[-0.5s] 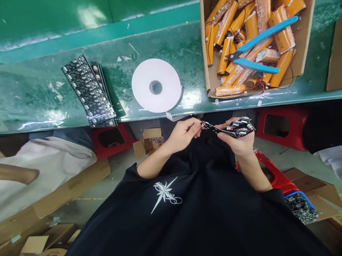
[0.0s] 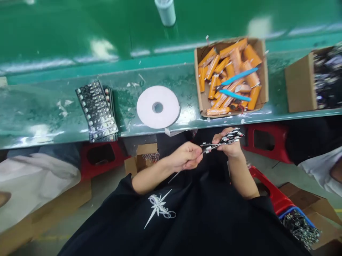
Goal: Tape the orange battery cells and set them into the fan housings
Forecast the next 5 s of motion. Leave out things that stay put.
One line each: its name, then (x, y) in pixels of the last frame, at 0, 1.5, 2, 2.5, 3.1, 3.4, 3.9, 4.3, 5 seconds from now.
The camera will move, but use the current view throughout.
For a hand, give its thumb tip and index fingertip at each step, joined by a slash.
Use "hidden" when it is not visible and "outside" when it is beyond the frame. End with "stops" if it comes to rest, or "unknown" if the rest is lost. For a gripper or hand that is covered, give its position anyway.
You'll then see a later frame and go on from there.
white tape roll: (158, 107) (158, 107) (158, 107) (158, 107) (158, 106) (147, 92) (148, 92) (161, 95) (169, 93)
orange battery cell: hidden hidden hidden hidden hidden hidden (213, 81) (209, 76) (205, 97)
left hand: (203, 151)/(197, 162) (157, 147)/(155, 150) unknown

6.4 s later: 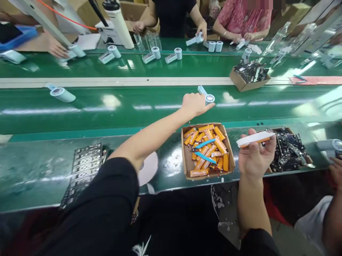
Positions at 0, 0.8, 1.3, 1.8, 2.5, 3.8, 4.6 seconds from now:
white tape roll: (149, 168) (149, 168) (149, 168) (149, 168) (149, 168) (128, 165) (166, 171)
orange battery cell: (255, 139) (235, 101) (231, 107) hidden hidden (252, 110) (252, 110)
light blue fan housing: (207, 97) (223, 110) (224, 109) (227, 108) (229, 109) (243, 104) (243, 104)
left hand: (213, 106)/(200, 102) (213, 111)/(217, 112) (222, 108)/(225, 107) (228, 107)/(228, 104) (232, 105)/(233, 104) (141, 184)/(128, 172) (159, 189)/(164, 179)
right hand: (249, 143)/(266, 134) (233, 104)/(233, 95) (229, 111)/(229, 105) (224, 113)/(224, 112) (224, 113)/(228, 111) (186, 178)/(180, 170) (198, 174)/(202, 173)

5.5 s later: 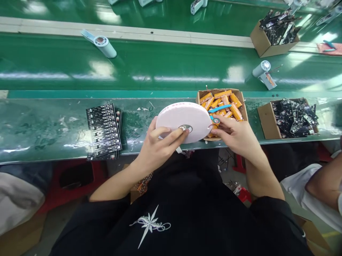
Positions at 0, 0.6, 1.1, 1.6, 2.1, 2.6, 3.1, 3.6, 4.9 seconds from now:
white tape roll: (184, 124) (172, 130) (172, 129) (172, 129) (172, 129) (172, 129) (172, 129) (172, 129) (163, 125)
orange battery cell: (213, 129) (266, 109) (241, 87) (221, 69) (203, 54) (200, 62) (201, 65) (218, 49) (220, 53)
light blue fan housing: (103, 45) (103, 45) (105, 33) (188, 64) (193, 71) (196, 68) (198, 71) (204, 56) (198, 57)
left hand: (173, 139)/(192, 135) (173, 154)/(179, 139) (126, 37)/(106, 35) (177, 70)/(185, 73) (186, 69)/(188, 74) (194, 66)/(195, 67) (197, 65)/(200, 66) (194, 78)/(199, 70) (168, 141)/(162, 129)
right hand: (212, 130)/(210, 117) (271, 110)/(289, 97) unknown

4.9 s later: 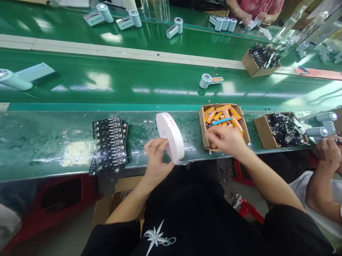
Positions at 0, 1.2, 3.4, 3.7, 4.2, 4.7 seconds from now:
white tape roll: (170, 137) (185, 137) (172, 136) stops
orange battery cell: (214, 142) (215, 143) hidden (188, 84) (190, 90) (196, 90)
light blue fan housing: (21, 78) (21, 78) (178, 84) (183, 87) (188, 90) (191, 86)
left hand: (174, 153)/(171, 141) (174, 148)/(189, 140) (177, 88)/(180, 93) (185, 85)/(187, 86) (187, 86)/(191, 87) (198, 82)/(192, 84)
right hand: (203, 136)/(204, 135) (213, 140)/(209, 133) unknown

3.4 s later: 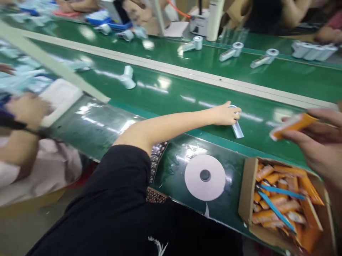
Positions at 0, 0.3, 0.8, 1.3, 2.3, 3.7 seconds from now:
white tape roll: (205, 177) (205, 177) (205, 177) (205, 177) (186, 151) (219, 203)
orange battery cell: hidden (250, 128) (248, 132) (261, 137) (307, 157) (307, 157)
light blue fan housing: (236, 124) (242, 129) (246, 134) (250, 130) (289, 151) (289, 151)
left hand: (228, 120)/(230, 125) (239, 120)/(240, 121) (241, 120)/(245, 121) (258, 121)/(248, 119) (195, 176)/(191, 157) (196, 209)/(220, 208)

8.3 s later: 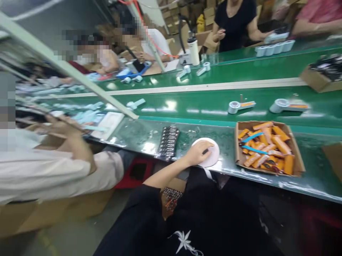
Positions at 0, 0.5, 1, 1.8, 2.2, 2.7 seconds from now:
left hand: (209, 151)/(213, 147) (201, 158)/(204, 152) (202, 170)/(206, 156) (228, 194)/(227, 190) (227, 195)/(225, 195) (228, 198)/(226, 194)

